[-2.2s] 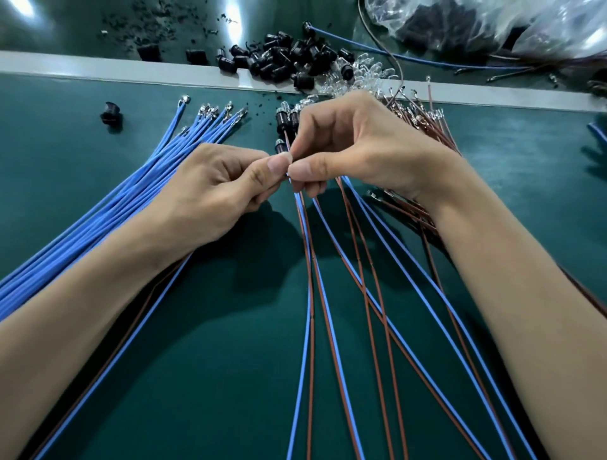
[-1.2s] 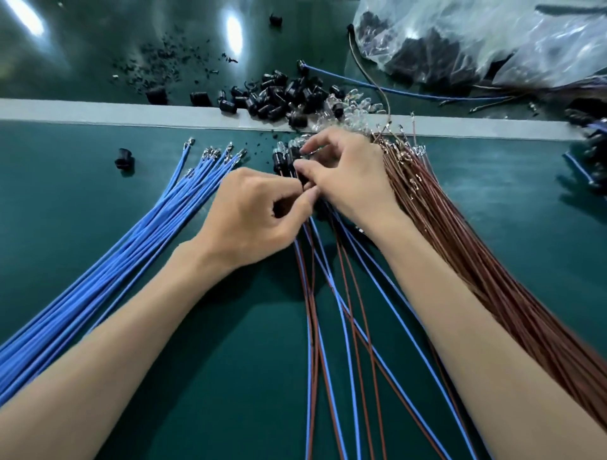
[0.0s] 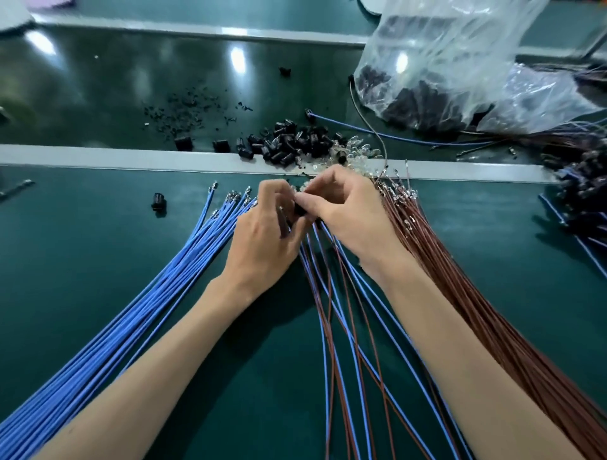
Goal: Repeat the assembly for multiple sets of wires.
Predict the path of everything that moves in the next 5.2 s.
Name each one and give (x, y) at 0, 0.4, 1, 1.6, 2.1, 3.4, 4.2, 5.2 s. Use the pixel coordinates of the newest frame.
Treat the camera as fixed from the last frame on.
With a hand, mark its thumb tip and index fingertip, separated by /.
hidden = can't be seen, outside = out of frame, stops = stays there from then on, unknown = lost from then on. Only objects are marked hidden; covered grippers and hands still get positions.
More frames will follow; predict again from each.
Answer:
small black socket: (300, 206) (299, 214) (304, 222) (376, 251) (296, 204) (292, 197) (293, 199) (302, 205)
brown wire with metal terminal: hidden hidden (393, 230) (401, 129) (302, 152) (357, 167) (382, 177) (380, 188)
left hand: (305, 214)/(286, 196) (314, 213)/(301, 206) (328, 214)/(326, 220) (384, 222)/(401, 265) (291, 175)/(309, 209) (303, 196)/(306, 220) (301, 205)/(296, 190) (308, 212)/(305, 201)
right hand: (295, 198)/(304, 195) (362, 249)/(371, 238) (380, 223)/(392, 229) (435, 106)/(431, 109) (303, 194)/(315, 227) (314, 190)/(307, 188) (335, 174)/(323, 178) (305, 203)/(308, 198)

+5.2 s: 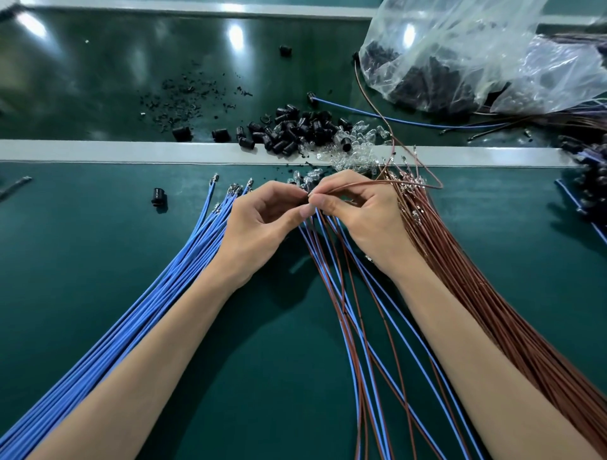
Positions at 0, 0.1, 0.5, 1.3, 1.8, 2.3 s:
small black socket: (306, 201) (306, 204) (314, 208) (314, 203) (320, 205) (316, 213)
brown wire with metal terminal: (389, 182) (389, 182) (394, 150) (390, 170) (385, 157) (327, 185)
left hand: (313, 209)/(310, 197) (315, 213)/(313, 200) (323, 218)/(321, 204) (316, 209)/(322, 199) (318, 210)/(323, 202) (324, 215)/(328, 211)
right hand: (310, 199)/(313, 194) (309, 200)/(311, 196) (316, 187)/(314, 188) (313, 190)/(313, 186) (337, 160)/(337, 170) (312, 199)/(319, 207)

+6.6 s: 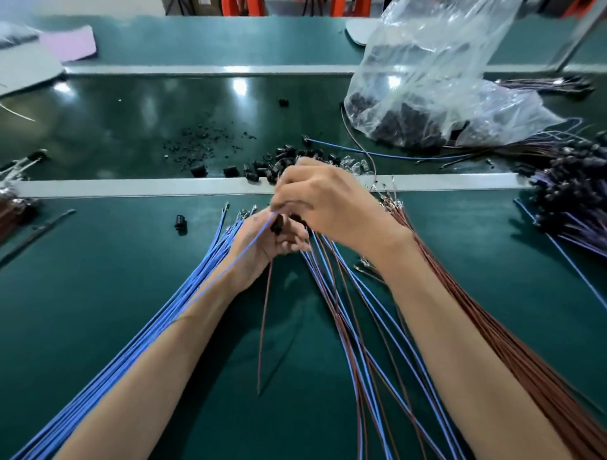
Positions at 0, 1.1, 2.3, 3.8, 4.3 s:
small black socket: (277, 225) (308, 238) (305, 225) (305, 229) (305, 233)
brown wire with metal terminal: (268, 280) (305, 283) (302, 275) (298, 271) (296, 273)
blue wire with metal terminal: (237, 258) (326, 188) (336, 115) (337, 165) (336, 165)
left hand: (292, 206)/(299, 220) (309, 237)/(317, 250) (303, 231)/(309, 238) (310, 234)/(308, 230) (316, 239)/(312, 230)
right hand: (282, 204)/(276, 209) (339, 154)/(354, 154) (287, 189)/(289, 195) (301, 213)/(304, 211) (298, 224)/(302, 220)

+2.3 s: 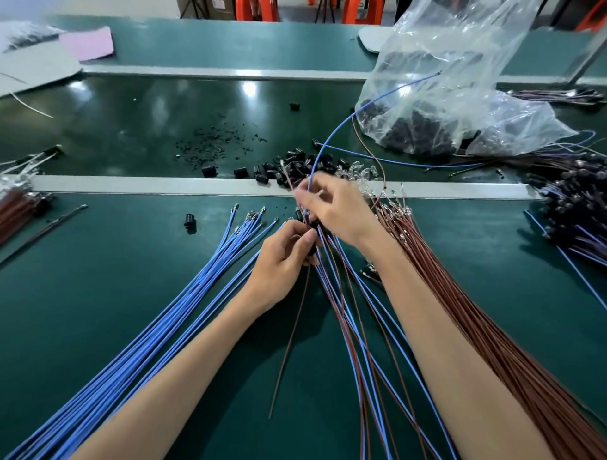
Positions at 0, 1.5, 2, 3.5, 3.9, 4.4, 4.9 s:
brown wire with metal terminal: (307, 278) (303, 274) (301, 276) (296, 271) (299, 272) (293, 270) (280, 292)
blue wire with metal terminal: (347, 120) (346, 170) (345, 170) (352, 173) (352, 171) (359, 179) (355, 176)
left hand: (310, 234)/(315, 241) (316, 237)/(315, 233) (323, 243)/(318, 234) (308, 234)/(318, 228) (316, 235)/(320, 235) (321, 240)/(311, 232) (314, 236)/(315, 233)
right hand: (295, 191)/(297, 197) (308, 216)/(311, 214) (305, 227)/(309, 223) (313, 203)/(317, 205) (307, 207)/(312, 208) (315, 224)/(323, 216) (310, 224)/(317, 217)

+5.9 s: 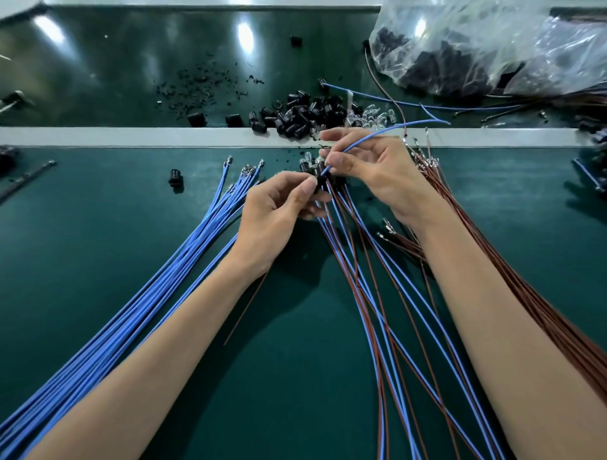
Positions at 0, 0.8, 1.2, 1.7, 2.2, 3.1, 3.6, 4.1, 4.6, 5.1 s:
small black socket: (320, 182) (319, 177) (319, 177) (322, 181) (319, 175) (326, 184) (325, 193) stops
brown wire with metal terminal: (265, 277) (264, 275) (267, 270) (266, 273) (265, 272) (299, 235) (305, 252) (304, 255) stops
blue wire with metal terminal: (377, 133) (382, 125) (381, 127) (384, 124) (375, 121) (369, 119) (355, 120) (338, 140) (330, 168) (318, 242)
left hand: (311, 183)/(319, 185) (314, 183)/(323, 181) (313, 183)/(326, 182) (316, 182)/(329, 185) (312, 179)/(326, 181) (322, 178)/(338, 201) (323, 184)/(339, 210) (325, 186)/(339, 209) stops
right hand: (326, 161)/(327, 157) (325, 152)/(328, 154) (316, 166)/(321, 167) (325, 151)/(330, 160) (313, 148)/(320, 160) (342, 122)/(335, 148) (329, 127)/(326, 147) (335, 125)/(339, 141) (325, 147)/(325, 159) (321, 154)/(320, 160)

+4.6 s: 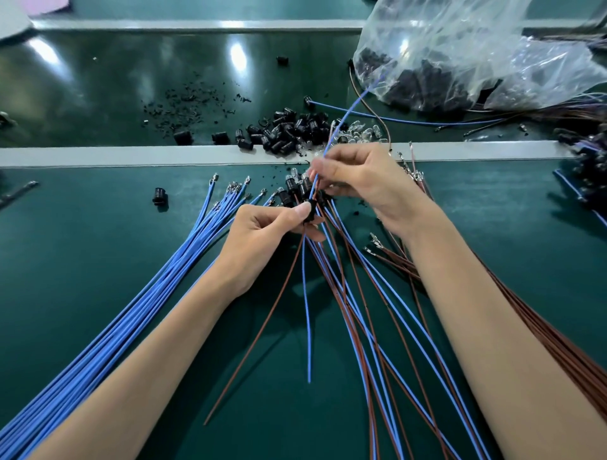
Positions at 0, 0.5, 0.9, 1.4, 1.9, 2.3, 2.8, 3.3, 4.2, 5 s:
brown wire with metal terminal: (289, 273) (291, 276) (289, 275) (278, 299) (259, 300) (247, 307) (246, 309) (246, 313) stops
blue wire with metal terminal: (314, 185) (304, 260) (299, 275) (281, 299) (262, 309) (253, 317) (248, 321) stops
small clear bulb: hidden hidden hidden hidden hidden hidden hidden (299, 154) (306, 203) (308, 205)
left hand: (309, 203)/(326, 222) (309, 205)/(326, 221) (310, 213)/(321, 216) (306, 210)/(313, 214) (303, 204)/(312, 206) (302, 207)/(311, 209) (301, 208)/(310, 214) (307, 208)/(310, 215) (305, 207)/(303, 217) (302, 204)/(308, 214)
right hand: (309, 164)/(309, 175) (305, 172)/(305, 177) (316, 164)/(315, 165) (311, 178)/(319, 164) (317, 179)/(317, 159) (300, 149)/(297, 149) (296, 142)/(302, 140) (302, 157)/(293, 149) (307, 208)/(302, 200) (310, 201)/(307, 202)

